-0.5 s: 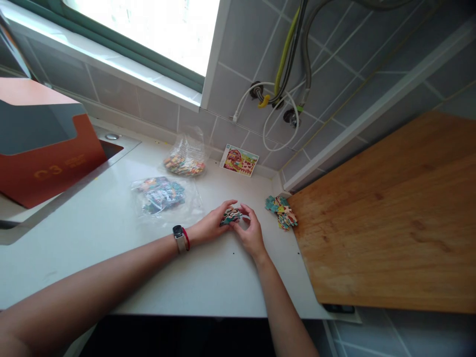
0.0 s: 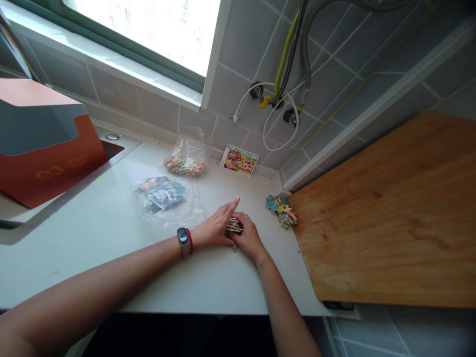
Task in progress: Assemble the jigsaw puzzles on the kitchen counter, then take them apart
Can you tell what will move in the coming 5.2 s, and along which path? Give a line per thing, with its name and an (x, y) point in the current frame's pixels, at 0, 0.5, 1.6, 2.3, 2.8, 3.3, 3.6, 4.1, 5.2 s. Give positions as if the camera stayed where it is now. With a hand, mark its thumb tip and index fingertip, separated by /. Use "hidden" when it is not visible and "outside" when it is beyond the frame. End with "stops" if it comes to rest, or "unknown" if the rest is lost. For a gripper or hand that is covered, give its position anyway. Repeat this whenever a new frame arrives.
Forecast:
stack of teal puzzle pieces: (235, 225) (238, 220) (235, 220) (193, 210) (178, 210) hidden hidden hidden hidden
clear plastic bag of teal puzzle pieces: (163, 196) (163, 196) (163, 196) (168, 210) (148, 203) (120, 139) (146, 131) (163, 136) (163, 136)
left hand: (235, 244)/(238, 197) (231, 210)/(232, 193) (203, 246)/(215, 239) (164, 219)/(149, 229) (147, 169)/(133, 189) (111, 91)/(109, 93) (154, 96)/(154, 100) (193, 162)/(190, 162) (231, 205)/(228, 183)
right hand: (228, 231)/(228, 218) (230, 226)/(235, 214) (227, 228)/(232, 215) (194, 191)/(190, 201) (158, 215)/(166, 188) (222, 201)/(215, 204) (210, 208)/(205, 211) (210, 206)/(206, 210) (231, 206)/(204, 206)

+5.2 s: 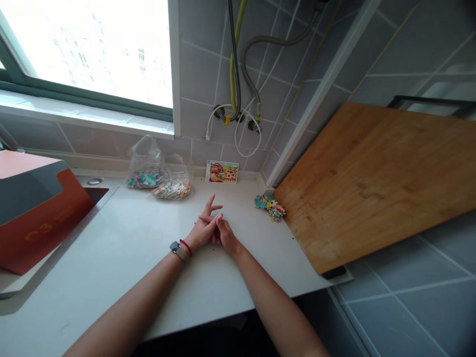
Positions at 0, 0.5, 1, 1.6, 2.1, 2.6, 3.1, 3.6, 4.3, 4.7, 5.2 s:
left hand: (221, 214)/(215, 195) (224, 214)/(227, 221) (223, 222)/(228, 221) (223, 221)/(227, 222) (225, 227)/(228, 228) (239, 255)/(236, 258) (232, 244)/(234, 247) (231, 243)/(235, 246) (222, 222)/(225, 216) (220, 227)/(224, 220) (227, 231)/(223, 226)
right hand: (221, 215)/(198, 222) (219, 211)/(215, 208) (235, 185)/(236, 188) (233, 183)/(233, 185) (232, 184)/(233, 189) (232, 185)/(234, 189) (230, 189)/(230, 189) (265, 212)/(262, 202) (232, 216)/(231, 208) (242, 210)/(240, 214) (236, 219)/(233, 220)

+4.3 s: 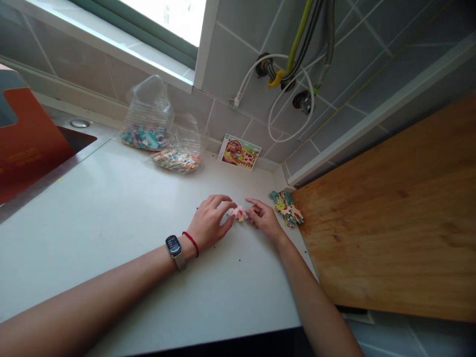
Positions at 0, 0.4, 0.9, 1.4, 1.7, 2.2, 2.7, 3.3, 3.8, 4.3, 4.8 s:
pink, white and orange puzzle piece: (239, 213) (233, 218) stops
yellow-green and cream puzzle piece: hidden (280, 205) (280, 205) (280, 205) (280, 205) (281, 202) (239, 207) (239, 212) (246, 209) stops
cream puzzle piece with brown spots: hidden hidden (297, 214) (297, 214) (297, 214) (297, 214) (297, 214) (297, 214) (297, 214) (297, 214) (279, 209)
left hand: (232, 215)/(236, 209) (227, 219)/(232, 212) (234, 227)/(230, 218) (234, 225)/(231, 217) (234, 222)/(231, 217) (232, 226)/(233, 218) (233, 228)/(232, 217) stops
right hand: (245, 211)/(244, 199) (257, 206)/(253, 209) (247, 215)/(243, 215) (255, 209)/(253, 207) (254, 213)/(257, 205) (255, 211)/(258, 200) (251, 211)/(250, 203) (242, 218)/(243, 208) (250, 215)/(251, 203) (261, 208)/(266, 198) (275, 212)/(282, 201)

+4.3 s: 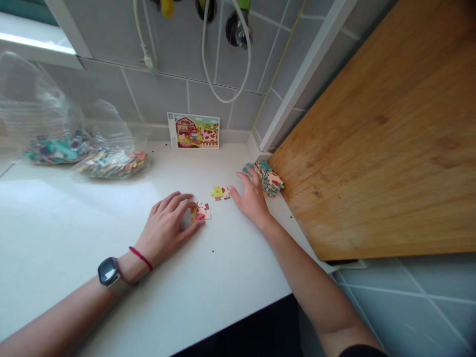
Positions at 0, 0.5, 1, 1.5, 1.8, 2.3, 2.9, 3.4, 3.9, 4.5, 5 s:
cream puzzle piece with brown spots: (274, 180) (253, 182) (229, 183) (220, 184) (220, 184) (213, 184) (214, 173) stops
tan and pale green puzzle piece: hidden hidden hidden hidden hidden (214, 190) (207, 219) stops
dark red and cream puzzle piece: hidden hidden hidden hidden hidden hidden (224, 191) (230, 189) (229, 188) (226, 186) (207, 208)
right hand: (231, 187)/(235, 174) (251, 186)/(257, 172) (228, 195)/(222, 181) (226, 195)/(225, 179) (219, 197)/(221, 178) (229, 183)/(229, 186) (225, 187)/(240, 199) (227, 195)/(228, 182) (230, 194)/(229, 180) (225, 192)/(228, 178) (229, 199)/(230, 182)

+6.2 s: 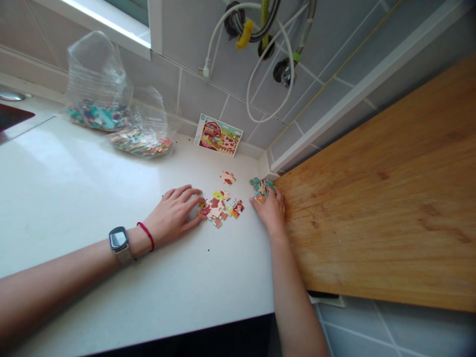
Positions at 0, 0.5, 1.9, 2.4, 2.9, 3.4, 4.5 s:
red barn puzzle piece: hidden hidden (264, 198) (241, 201) stops
bunch of colourful farm puzzle pieces: (263, 187) (263, 187) (263, 187) (263, 187) (266, 190) (270, 191) (276, 184)
right hand: (252, 198)/(264, 187) (261, 198)/(263, 190) (249, 194)/(253, 187) (262, 193)/(266, 187) (262, 192)/(267, 182) (264, 191)/(266, 186) (272, 184)/(270, 184)

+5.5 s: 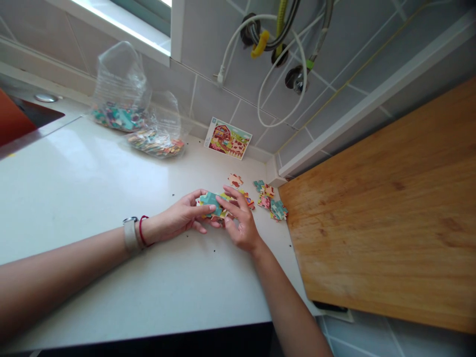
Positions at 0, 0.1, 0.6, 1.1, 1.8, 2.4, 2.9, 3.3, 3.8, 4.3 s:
bunch of colourful farm puzzle pieces: (211, 205) (210, 206) (204, 203) (202, 203) (201, 203) (208, 202) (207, 204) (208, 203) (208, 205) (208, 207)
left hand: (218, 209)/(212, 200) (219, 210)/(212, 202) (213, 205)/(219, 193) (214, 209)/(218, 198) (212, 204)/(213, 192) (218, 211)/(218, 201) (219, 211)/(215, 204) (217, 208)/(216, 203) (220, 211)/(218, 204) (216, 203)/(220, 199)
right hand: (224, 217)/(215, 198) (218, 218)/(215, 199) (217, 211)/(212, 195) (232, 179)/(226, 190) (225, 188)/(228, 184) (218, 195)/(221, 207) (234, 186)/(237, 196) (224, 193)/(230, 204) (226, 191)/(230, 203) (229, 190)/(231, 195)

